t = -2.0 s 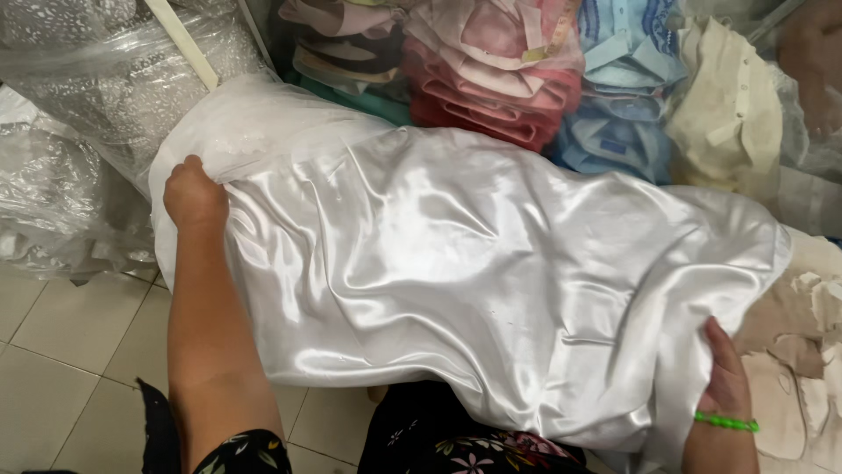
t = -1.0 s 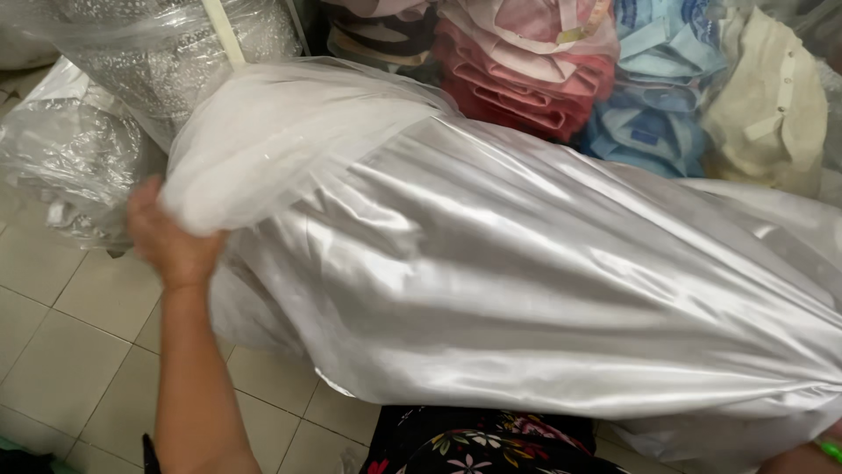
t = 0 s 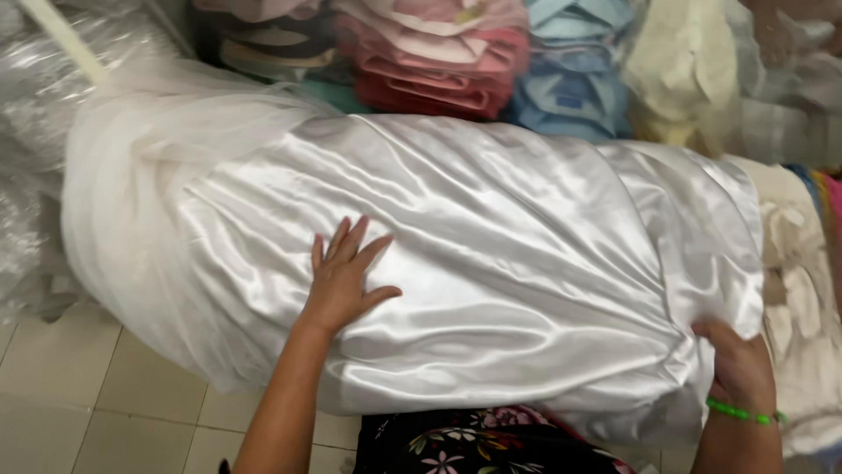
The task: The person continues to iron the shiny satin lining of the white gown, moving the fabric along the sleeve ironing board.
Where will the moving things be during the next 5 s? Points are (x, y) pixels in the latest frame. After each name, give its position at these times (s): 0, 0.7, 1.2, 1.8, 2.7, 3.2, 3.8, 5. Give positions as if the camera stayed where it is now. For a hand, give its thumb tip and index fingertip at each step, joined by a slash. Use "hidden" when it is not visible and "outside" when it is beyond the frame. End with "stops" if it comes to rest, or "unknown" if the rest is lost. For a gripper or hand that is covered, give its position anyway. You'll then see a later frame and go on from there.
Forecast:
white satin gown with tulle: (408, 257) (413, 245) (442, 262) (421, 251) (424, 253) (426, 255) (435, 252) (444, 244)
left hand: (400, 299)/(390, 246) (301, 316)/(310, 321) (256, 325)/(259, 306) (259, 320)/(263, 318) (254, 332)/(258, 354) (274, 338)/(272, 350) (335, 321)/(285, 309) (288, 189)/(287, 192)
right hand: (696, 335)/(703, 298) (807, 373)/(818, 351) outside (833, 231)/outside unknown

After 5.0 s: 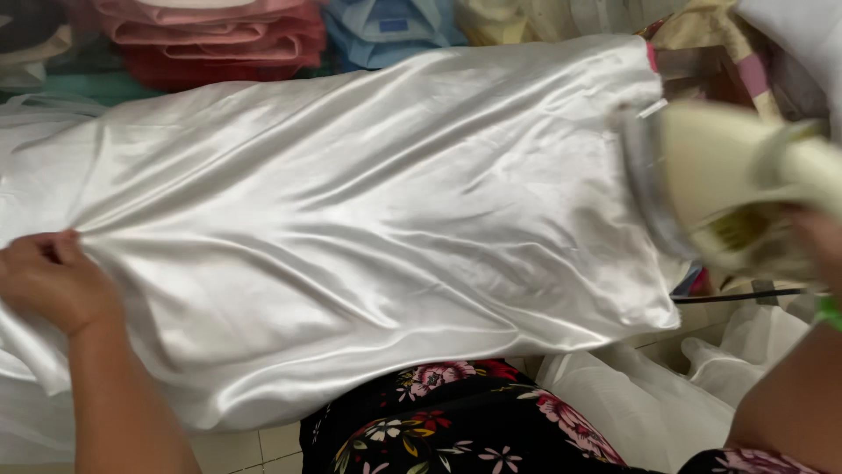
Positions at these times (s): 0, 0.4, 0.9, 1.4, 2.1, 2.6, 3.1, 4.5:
white satin gown with tulle: (309, 230) (305, 234) (299, 244) (311, 236) (301, 238) (304, 234) hidden (264, 230)
cream electric iron: (730, 184) (500, 260) (557, 145) (495, 260) (437, 249) (537, 216) (499, 264) (565, 91)
left hand: (66, 239)/(64, 244) (220, 266)/(157, 261) (221, 271)/(186, 278) (187, 251)/(178, 262) (179, 241)/(175, 254) (176, 238)/(175, 252) unknown
right hand: (751, 234)/(787, 196) (545, 266)/(538, 236) (578, 141)/(595, 131) (541, 260)/(534, 243) (489, 252)/(473, 224) (569, 220)/(577, 209) (549, 264)/(543, 241) (583, 74)/(610, 59)

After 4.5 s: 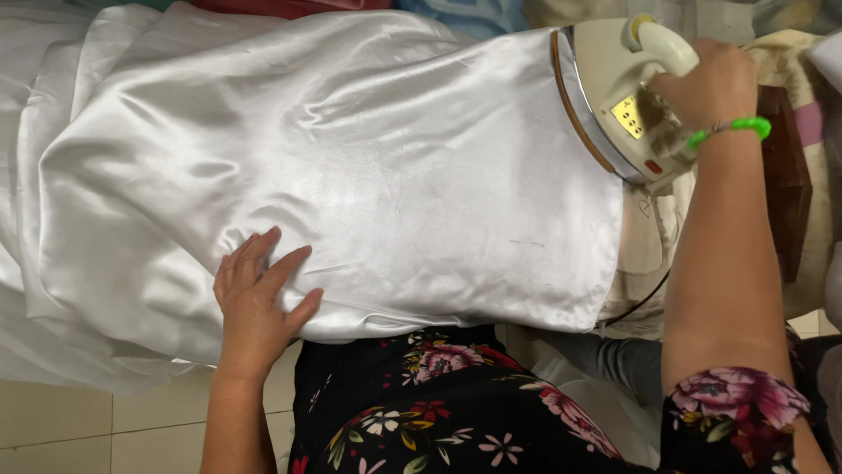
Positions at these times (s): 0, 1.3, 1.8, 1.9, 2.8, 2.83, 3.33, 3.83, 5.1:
white satin gown with tulle: (296, 184) (279, 194) (283, 185) (284, 183) (288, 181) (286, 182) (291, 179) (290, 186) (331, 207)
cream electric iron: (629, 103) (466, 255) (613, 145) (621, 110) (568, 143) (564, 125) (521, 260) (700, 347) hidden
left hand: (318, 299)/(308, 262) (300, 289)/(290, 259) (295, 296)/(300, 266) (311, 297)/(320, 268) (415, 312)/(407, 289) (414, 312)/(406, 291) (372, 264)/(372, 260) (493, 295)/(484, 272) (363, 302)/(352, 288)
right hand: (653, 89)/(683, 78) (517, 273)/(499, 230) (648, 144)/(663, 129) (653, 101)/(671, 97) (605, 148)/(614, 124) (603, 129)/(611, 102) (558, 291)/(546, 251) (730, 377)/(736, 346) unknown

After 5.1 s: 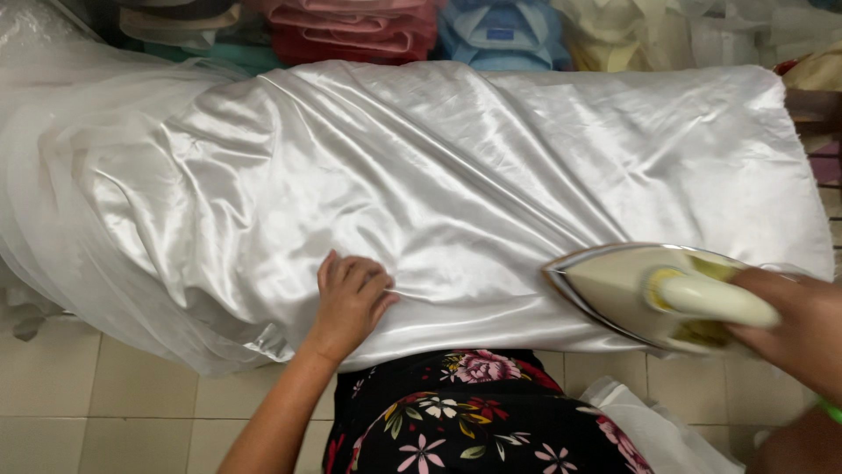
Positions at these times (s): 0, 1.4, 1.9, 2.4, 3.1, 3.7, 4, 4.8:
white satin gown with tulle: (375, 217) (362, 221) (358, 220) (361, 222) (355, 219) (347, 222) (355, 216) (350, 211)
cream electric iron: hidden (419, 177) (397, 198) (355, 137) (301, 243) (247, 169) (212, 205) (189, 182)
left hand: (401, 303)/(391, 290) (286, 319)/(285, 331) (246, 316)/(216, 330) (236, 326)/(237, 334) (201, 310)/(211, 318) (190, 299)/(195, 309) (183, 307)/(194, 313) (184, 309)/(198, 313)

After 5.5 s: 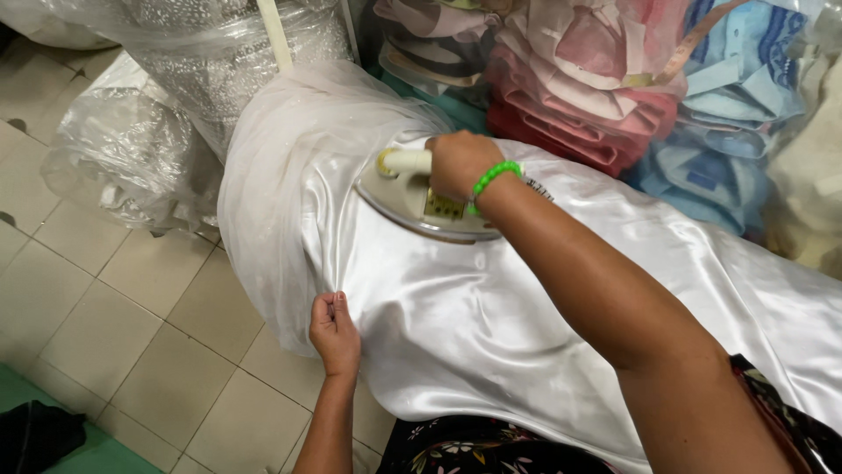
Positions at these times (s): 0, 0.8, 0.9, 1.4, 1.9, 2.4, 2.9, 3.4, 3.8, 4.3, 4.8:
white satin gown with tulle: (513, 283) (515, 297) (519, 300) (525, 294) (520, 296) (505, 297) (496, 295) stops
cream electric iron: (421, 191) (518, 179) (527, 205) (607, 376) (658, 319) (427, 239) (389, 209) (393, 181) (414, 255) (349, 212) (368, 220)
left hand: (337, 301)/(343, 309) (406, 319)/(378, 293) (421, 319)/(401, 290) (429, 298)/(428, 293) (507, 344)/(502, 325) (502, 365)/(500, 338) (500, 368)/(499, 337) (499, 367)/(499, 337) (495, 370)/(496, 345) stops
right hand: (438, 183)/(433, 173) (539, 161)/(548, 154) (545, 196)/(551, 183) (649, 399)/(630, 357) (681, 336)/(698, 307) (412, 228)/(443, 215) (373, 192)/(403, 183) (378, 162)/(408, 153) (404, 249)/(427, 230) (333, 204)/(358, 190) (359, 212)/(379, 195)

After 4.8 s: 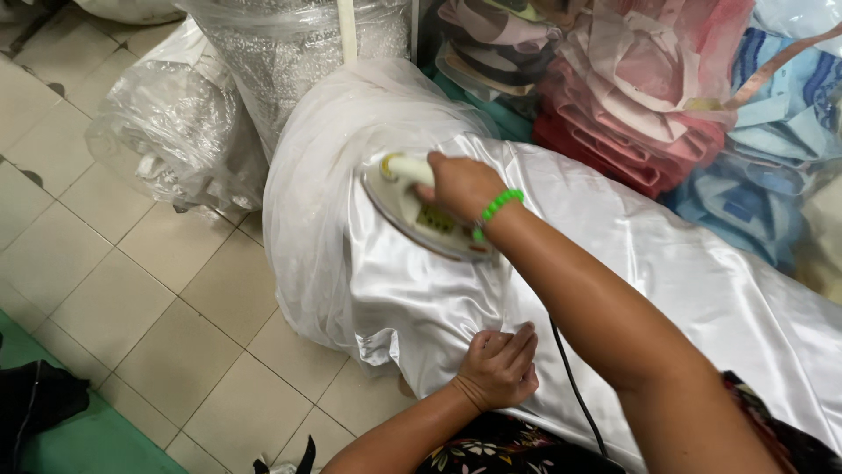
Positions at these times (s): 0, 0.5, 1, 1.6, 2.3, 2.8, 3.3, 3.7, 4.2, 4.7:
white satin gown with tulle: (539, 290) (542, 291) (540, 291) (531, 283) (529, 290) (526, 278) (529, 290) (538, 292) stops
cream electric iron: (421, 208) (426, 263) (468, 170) (429, 221) (539, 234) (558, 331) (548, 236) (516, 286) (517, 225) (510, 182)
left hand: (530, 368)/(537, 344) (531, 369)/(539, 346) (532, 370)/(539, 345) (352, 241)/(355, 254) (337, 243)/(341, 253) (326, 248)/(335, 258) (326, 254)/(324, 261) (445, 336)/(431, 342) stops
right hand: (415, 198)/(434, 185) (433, 265)/(436, 242) (477, 159)/(490, 146) (433, 217)/(438, 193) (554, 228)/(565, 208) (585, 355)/(586, 317) (555, 235)/(561, 211) (542, 296)/(540, 271) (536, 230)/(533, 213) (530, 179)/(526, 163)

